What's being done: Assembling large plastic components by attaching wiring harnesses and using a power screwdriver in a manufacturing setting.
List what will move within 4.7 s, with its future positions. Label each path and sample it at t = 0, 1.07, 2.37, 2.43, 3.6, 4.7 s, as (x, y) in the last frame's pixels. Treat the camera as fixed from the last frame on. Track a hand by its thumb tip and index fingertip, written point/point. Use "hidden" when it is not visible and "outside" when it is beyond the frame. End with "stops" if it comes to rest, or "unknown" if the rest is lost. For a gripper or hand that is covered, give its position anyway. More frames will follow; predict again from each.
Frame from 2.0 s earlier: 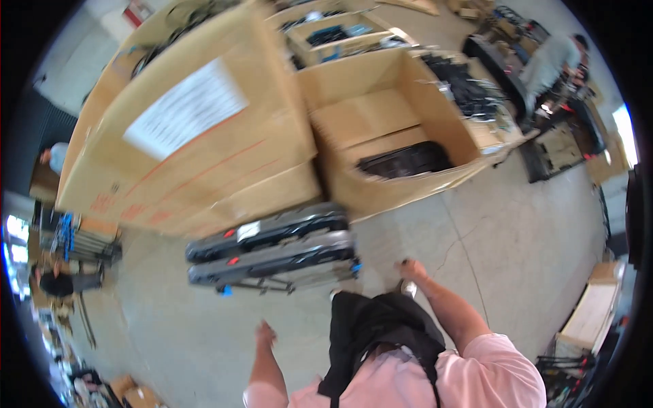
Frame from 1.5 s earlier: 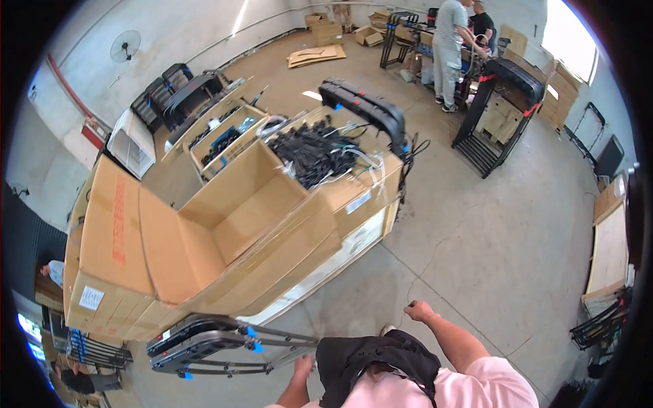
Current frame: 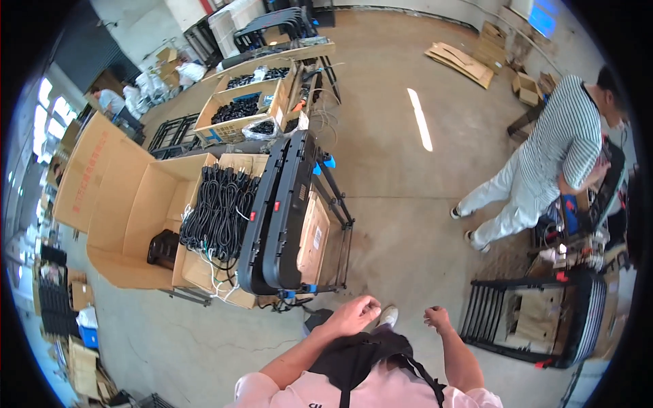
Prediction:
pair of black console frames with blue clips and cords: (281, 214) (281, 214) (281, 217) (286, 225) (196, 396) (127, 395)
left hand: (379, 309)/(376, 306) (321, 296)/(325, 295) (282, 301)/(293, 289) (284, 301)/(296, 291) outside outside
right hand: (427, 311)/(426, 311) (337, 148)/(340, 158) (315, 159)/(321, 172) (316, 160)/(321, 173) (211, 330)/(216, 335) (104, 364)/(109, 368)

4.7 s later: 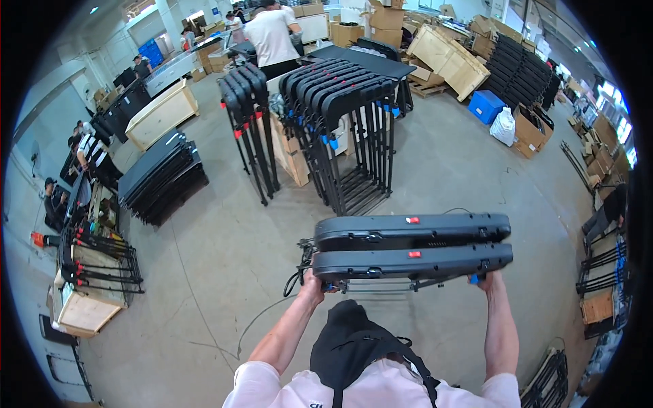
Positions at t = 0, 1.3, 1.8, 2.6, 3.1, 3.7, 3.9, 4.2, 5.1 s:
pair of black console frames with blue clips and cords: (411, 247) (359, 162) (362, 150) hidden hidden hidden hidden hidden hidden
left hand: (313, 258)/(325, 266) (324, 176)/(333, 180) (353, 243)/(350, 254) (345, 362)/(350, 361) (336, 400)/(339, 393) outside outside outside unknown
right hand: (484, 250)/(472, 254) (401, 122)/(398, 133) (425, 169)/(426, 168) (277, 267)/(282, 264) (219, 388)/(220, 384) outside outside outside outside

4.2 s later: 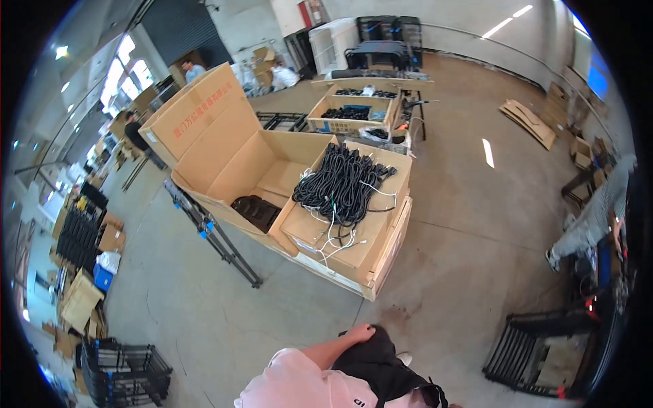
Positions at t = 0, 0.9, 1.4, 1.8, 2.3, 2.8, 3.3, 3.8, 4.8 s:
black tubular frame with blue clips: hidden (413, 65) (413, 65) (413, 65) (410, 61) (434, 61) (434, 36) (393, 67) (379, 111)
left hand: (378, 328)/(372, 328) (481, 191)/(477, 193) (453, 136)/(449, 139) (425, 83)/(424, 85) (421, 60)/(414, 62) (439, 56)/(438, 58) (437, 32)/(436, 35) (389, 77)/(388, 80) (381, 169)/(378, 176)
right hand: (459, 404)/(458, 407) (499, 273)/(497, 278) (506, 169)/(505, 172) (500, 168)/(499, 171) (487, 159)/(488, 162) (475, 118)/(475, 121) (465, 114)/(458, 120) (453, 70)/(450, 72) (421, 93)/(420, 96)

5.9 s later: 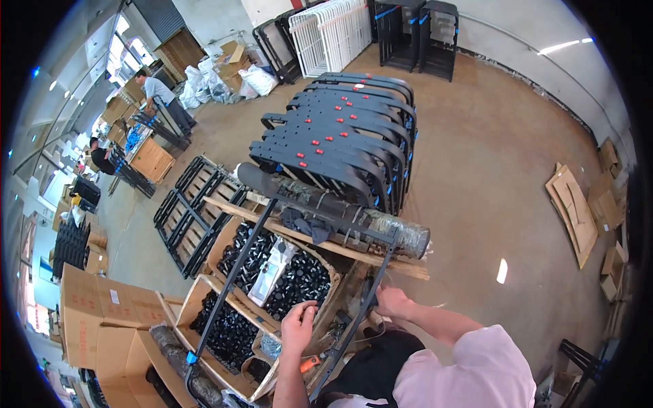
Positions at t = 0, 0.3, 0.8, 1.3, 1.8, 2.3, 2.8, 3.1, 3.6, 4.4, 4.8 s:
black pneumatic screwdriver: (371, 299) (417, 305) (421, 221) (406, 221) (403, 230) (404, 235) (411, 231) (410, 228) (260, 177) stops
left hand: (312, 308)/(314, 304) (338, 274)/(343, 271) (415, 194)/(427, 194) (410, 208)/(411, 209) (408, 219)/(408, 220) (410, 225)/(410, 226) (419, 219)/(420, 222) (420, 211)/(421, 216) (254, 165)/(263, 169) stops
right hand: (378, 308)/(381, 293) (423, 318)/(428, 311) (427, 236)/(438, 235) (408, 238)/(422, 242) (408, 246)/(423, 244) (408, 253)/(418, 249) (417, 252)/(416, 244) (415, 248)/(410, 234) (266, 191)/(279, 193) (261, 185)/(274, 187) (269, 190)/(275, 190)

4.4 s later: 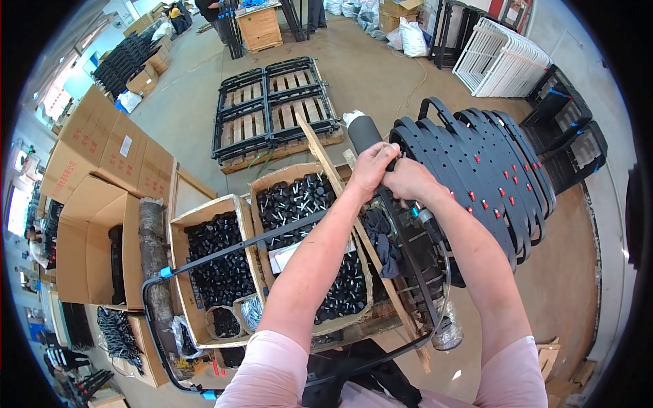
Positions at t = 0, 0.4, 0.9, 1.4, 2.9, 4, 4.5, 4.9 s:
black pneumatic screwdriver: (393, 165) (394, 168) (396, 166) (253, 221) (237, 226) (300, 401) stops
left hand: (395, 146)/(398, 155) (396, 150)/(399, 160) (400, 146)/(402, 154) (245, 194)/(257, 199) (226, 206)/(238, 211) (298, 402)/(309, 395) (294, 406)/(301, 397) (293, 407)/(299, 397)
right hand: (387, 179)/(396, 190) (388, 188)/(393, 193) (390, 185)/(391, 186) (249, 233)/(269, 242) (242, 244)/(248, 246) outside/(319, 406) outside/(315, 402) outside/(315, 400)

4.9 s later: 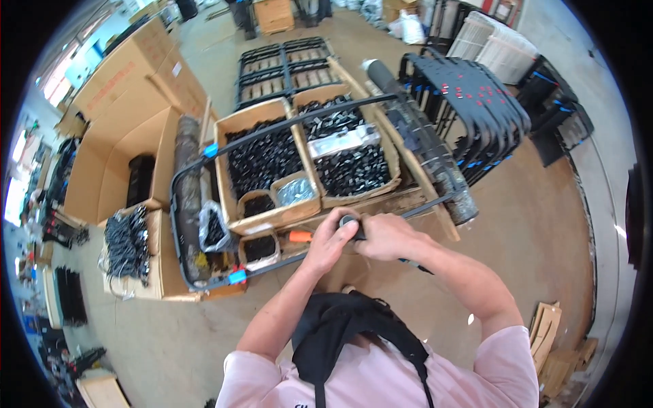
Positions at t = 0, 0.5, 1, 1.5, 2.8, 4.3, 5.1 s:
black pneumatic screwdriver: (353, 227) (348, 231) (350, 231) (350, 226) (228, 193) stops
left hand: (355, 223)/(357, 219) (349, 228)/(352, 222) (350, 226)/(353, 223) (352, 219)/(357, 216) (224, 180)/(227, 195) (226, 176)/(224, 190) (228, 181)/(221, 194)
right hand: (358, 246)/(368, 236) (354, 249)/(367, 231) (358, 250)/(370, 242) (362, 247)/(366, 241) (237, 205)/(233, 185) (233, 205)/(233, 182) (234, 209)/(231, 191)

